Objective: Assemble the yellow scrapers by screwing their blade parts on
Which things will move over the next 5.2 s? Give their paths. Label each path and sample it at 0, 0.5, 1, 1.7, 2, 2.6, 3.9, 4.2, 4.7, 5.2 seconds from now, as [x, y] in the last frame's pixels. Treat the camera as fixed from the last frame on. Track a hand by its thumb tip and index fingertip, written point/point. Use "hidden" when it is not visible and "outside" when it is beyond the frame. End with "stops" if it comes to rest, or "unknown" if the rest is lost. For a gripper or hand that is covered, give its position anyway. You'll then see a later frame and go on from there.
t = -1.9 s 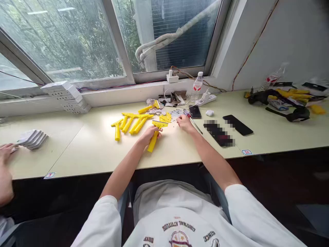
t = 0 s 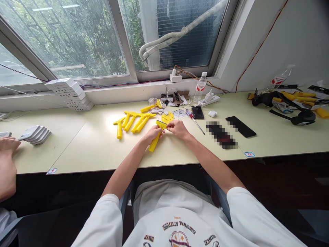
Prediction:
screwdriver with red and purple handle: [194, 120] [194, 120] [194, 120] [191, 117] [186, 118] [187, 113] [185, 114] [185, 115] [188, 114] [189, 113]
left hand: [164, 132]/[164, 130] [164, 133]/[165, 131] [162, 130]/[162, 128] [160, 127]/[158, 126] [162, 129]/[159, 127] [162, 130]/[159, 128] [164, 130]/[160, 129] [164, 131]/[161, 130] [165, 133]/[162, 131] [165, 134]/[162, 133]
right hand: [168, 129]/[166, 129] [168, 128]/[167, 128] [170, 127]/[165, 126] [188, 117]/[187, 117] [190, 108]/[190, 109] [194, 106]/[196, 108] [186, 110]/[191, 109] [186, 112]/[190, 110] [190, 109]/[193, 109] [192, 108]/[195, 109]

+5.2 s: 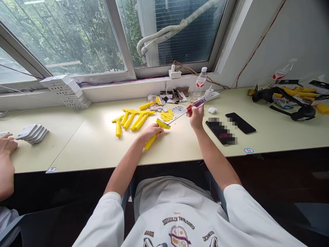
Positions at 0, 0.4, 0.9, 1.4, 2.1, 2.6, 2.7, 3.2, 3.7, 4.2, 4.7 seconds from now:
screwdriver with red and purple handle: [188, 110] [187, 110] [186, 111] [181, 112] [180, 111] [181, 112] [181, 112] [181, 112] [182, 112] stops
right hand: [191, 105]/[194, 105] [191, 105]/[194, 106] [190, 106]/[193, 106] [183, 109]/[184, 105] [189, 110]/[192, 97] [189, 109]/[192, 100] [191, 109]/[192, 100] [191, 108]/[192, 99] [188, 109]/[190, 100] [188, 107]/[190, 101] [184, 109]/[192, 106]

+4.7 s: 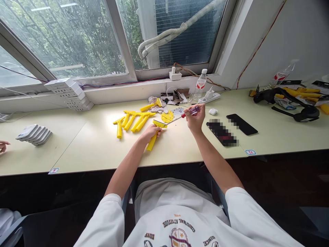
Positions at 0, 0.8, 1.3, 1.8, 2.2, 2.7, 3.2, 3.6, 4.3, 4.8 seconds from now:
screwdriver with red and purple handle: [183, 116] [180, 114] [188, 117] [187, 129] stops
left hand: [163, 129]/[159, 128] [162, 130]/[159, 129] [160, 128]/[157, 126] [160, 130]/[157, 128] [160, 135]/[160, 130] [161, 137]/[159, 134] [161, 138]/[161, 136] [161, 138]/[161, 136] [164, 137]/[159, 137] [164, 138]/[159, 137]
right hand: [184, 111]/[192, 108] [188, 110]/[187, 107] [194, 103]/[197, 105] [187, 119]/[192, 117] [170, 125]/[169, 124] [166, 133]/[165, 132] [165, 134]/[163, 133] [166, 134]/[163, 133] [165, 134]/[164, 132] [167, 129]/[167, 128]

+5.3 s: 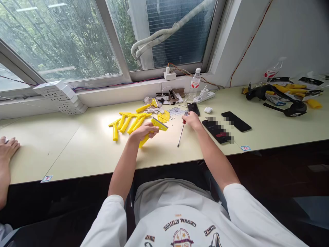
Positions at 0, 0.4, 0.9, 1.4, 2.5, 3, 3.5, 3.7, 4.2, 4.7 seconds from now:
screwdriver with red and purple handle: [183, 128] [185, 112] [186, 111] [185, 112] [185, 112] [185, 112] [178, 113] stops
right hand: [182, 117]/[185, 116] [193, 102]/[194, 107] [192, 102]/[194, 100] [191, 103]/[193, 100] [191, 103]/[193, 100] [191, 103]/[194, 101] [182, 112]/[186, 104] [181, 111]/[189, 99] [182, 110]/[190, 99] [185, 107]/[190, 100]

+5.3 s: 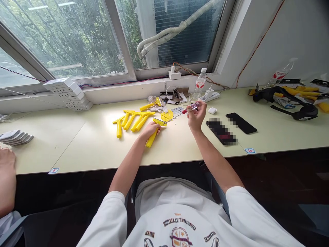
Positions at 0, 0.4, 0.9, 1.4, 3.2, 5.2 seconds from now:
right hand: [189, 106]/[194, 101] [192, 106]/[193, 102] [191, 106]/[195, 99] [189, 105]/[192, 98] [193, 107]/[192, 98] [189, 106]/[192, 94]

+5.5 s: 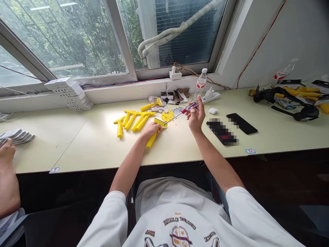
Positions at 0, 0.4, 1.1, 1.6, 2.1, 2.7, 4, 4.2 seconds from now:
screwdriver with red and purple handle: [183, 112] [183, 112] [184, 113] [184, 112] [183, 113] [182, 112] [186, 128] [186, 128]
right hand: [192, 107]/[197, 94] [187, 107]/[191, 97] [196, 106]/[196, 97] [192, 107]/[193, 98] [193, 107]/[193, 100] [192, 106]/[193, 99] [169, 124]/[168, 123] [170, 126]/[167, 124]

